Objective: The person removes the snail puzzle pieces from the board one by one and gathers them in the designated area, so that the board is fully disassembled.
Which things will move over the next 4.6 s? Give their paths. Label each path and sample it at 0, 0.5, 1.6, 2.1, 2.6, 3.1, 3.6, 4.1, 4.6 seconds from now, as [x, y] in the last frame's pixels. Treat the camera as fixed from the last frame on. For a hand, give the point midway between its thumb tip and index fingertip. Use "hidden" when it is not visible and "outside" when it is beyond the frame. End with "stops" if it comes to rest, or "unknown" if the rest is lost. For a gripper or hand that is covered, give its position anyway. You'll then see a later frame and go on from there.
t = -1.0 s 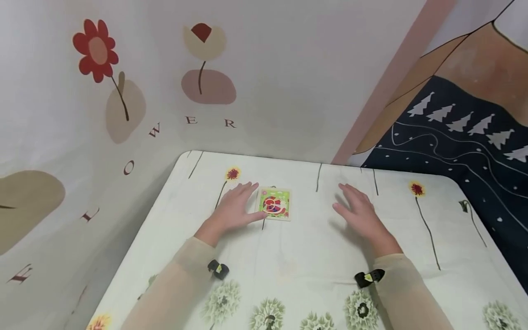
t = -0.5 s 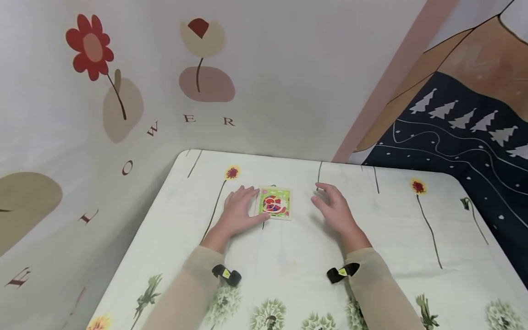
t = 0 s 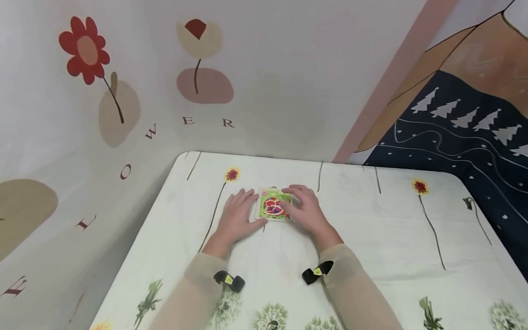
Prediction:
green puzzle piece with pink flower: [266, 195] [266, 195] [265, 195] [265, 193] [266, 193] [285, 191] [302, 195] stops
right hand: [274, 198] [262, 196] [260, 195] [259, 195] [260, 194] [280, 192] [296, 195] [300, 197] [291, 194]

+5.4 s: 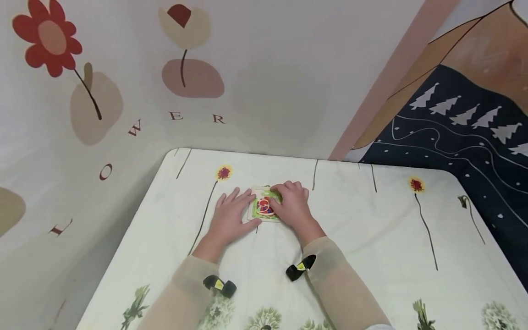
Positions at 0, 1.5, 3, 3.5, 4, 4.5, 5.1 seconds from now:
green and white edge puzzle piece: [268, 193] [267, 193] [313, 195] [312, 195] [312, 195] [308, 196] hidden
right hand: [263, 195] [261, 196] [311, 196] [310, 197] [309, 198] [294, 197] [273, 196]

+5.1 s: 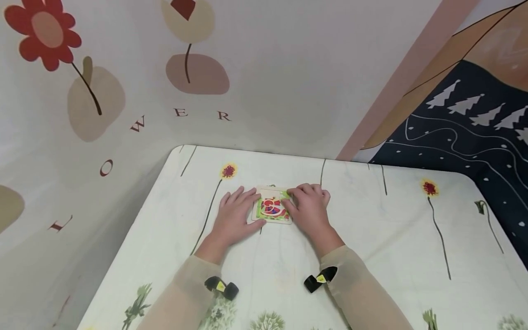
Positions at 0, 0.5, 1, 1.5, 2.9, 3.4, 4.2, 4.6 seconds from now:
green corner puzzle piece: [285, 195] [285, 195] [285, 195] [286, 195] [289, 192] [303, 194] [336, 199] [336, 198]
right hand: [278, 196] [276, 197] [277, 198] [278, 197] [279, 195] [295, 198] [330, 202] [330, 202]

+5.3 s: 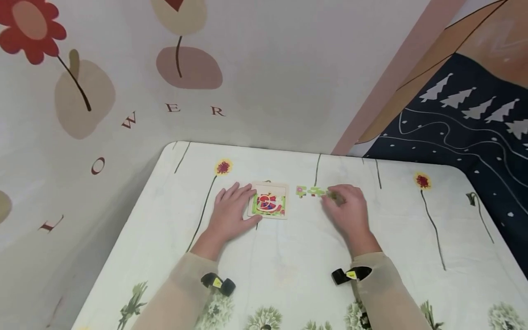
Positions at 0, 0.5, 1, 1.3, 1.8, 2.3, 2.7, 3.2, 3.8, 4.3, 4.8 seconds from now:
red and green puzzle piece: [261, 200] [261, 200] [260, 199] [260, 199] [260, 198] [260, 197] [260, 197] [269, 194] [302, 199] stops
right hand: [317, 195] [283, 196] [253, 198] [252, 199] [253, 199] [251, 198] [252, 196] [260, 194] [294, 200] stops

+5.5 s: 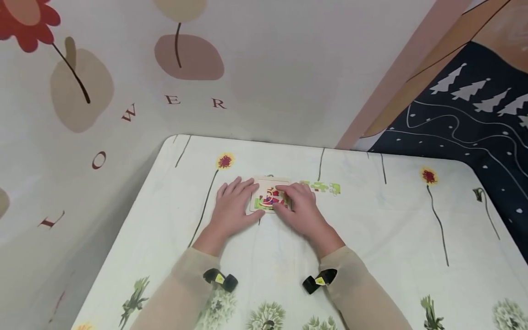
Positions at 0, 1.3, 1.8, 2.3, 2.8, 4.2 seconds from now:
red and purple puzzle piece: [272, 194] [272, 194] [274, 194] [277, 195] [286, 194] [285, 195]
right hand: [267, 197] [261, 193] [262, 193] [268, 194] [279, 196] [280, 196]

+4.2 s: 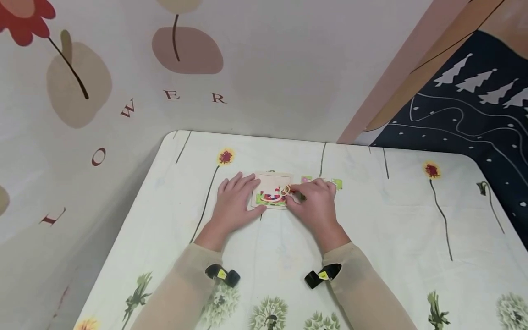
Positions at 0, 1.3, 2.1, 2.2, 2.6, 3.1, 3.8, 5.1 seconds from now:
red and purple puzzle piece: [286, 191] [321, 194] stops
right hand: [282, 192] [318, 197] [308, 192] [302, 191] [284, 190] [278, 192] [275, 193] [285, 189]

